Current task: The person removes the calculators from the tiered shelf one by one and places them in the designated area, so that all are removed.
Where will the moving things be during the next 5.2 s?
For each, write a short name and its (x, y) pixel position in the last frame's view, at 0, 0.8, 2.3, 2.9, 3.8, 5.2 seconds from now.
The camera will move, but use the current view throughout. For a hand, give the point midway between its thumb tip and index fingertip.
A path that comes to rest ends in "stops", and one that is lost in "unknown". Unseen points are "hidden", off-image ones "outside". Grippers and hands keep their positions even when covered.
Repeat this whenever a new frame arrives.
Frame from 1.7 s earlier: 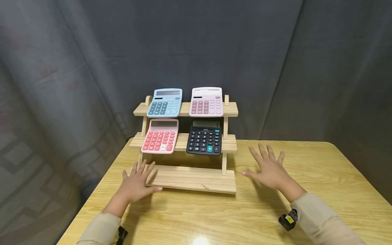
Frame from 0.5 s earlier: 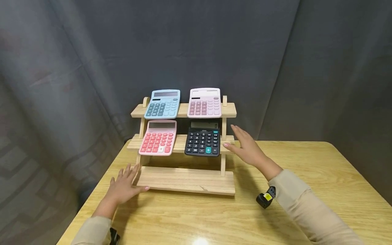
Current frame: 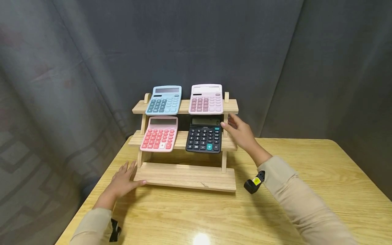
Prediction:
pale pink calculator: (206, 99) (206, 99) (206, 99) (208, 98) (220, 96) (249, 103)
right hand: (228, 117) (226, 109) (224, 107) (226, 108) (240, 107) (271, 114)

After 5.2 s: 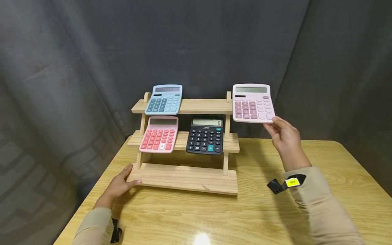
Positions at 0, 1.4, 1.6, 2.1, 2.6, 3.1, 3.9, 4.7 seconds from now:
pale pink calculator: (253, 103) (262, 118) (260, 123) (255, 130) (255, 134) (251, 138) (249, 141) (247, 143)
right hand: (276, 115) (289, 132) (287, 136) (282, 144) (279, 147) (274, 150) (270, 154) (268, 154)

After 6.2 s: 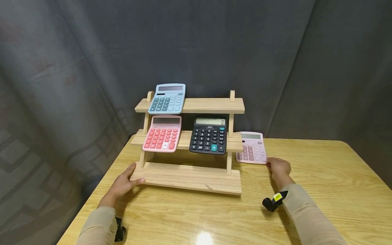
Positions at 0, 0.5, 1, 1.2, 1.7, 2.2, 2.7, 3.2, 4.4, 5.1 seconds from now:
right hand: (271, 159) (274, 150) (269, 142) (264, 137) (245, 129) (231, 124) (218, 119) (205, 116) (189, 111) (183, 109)

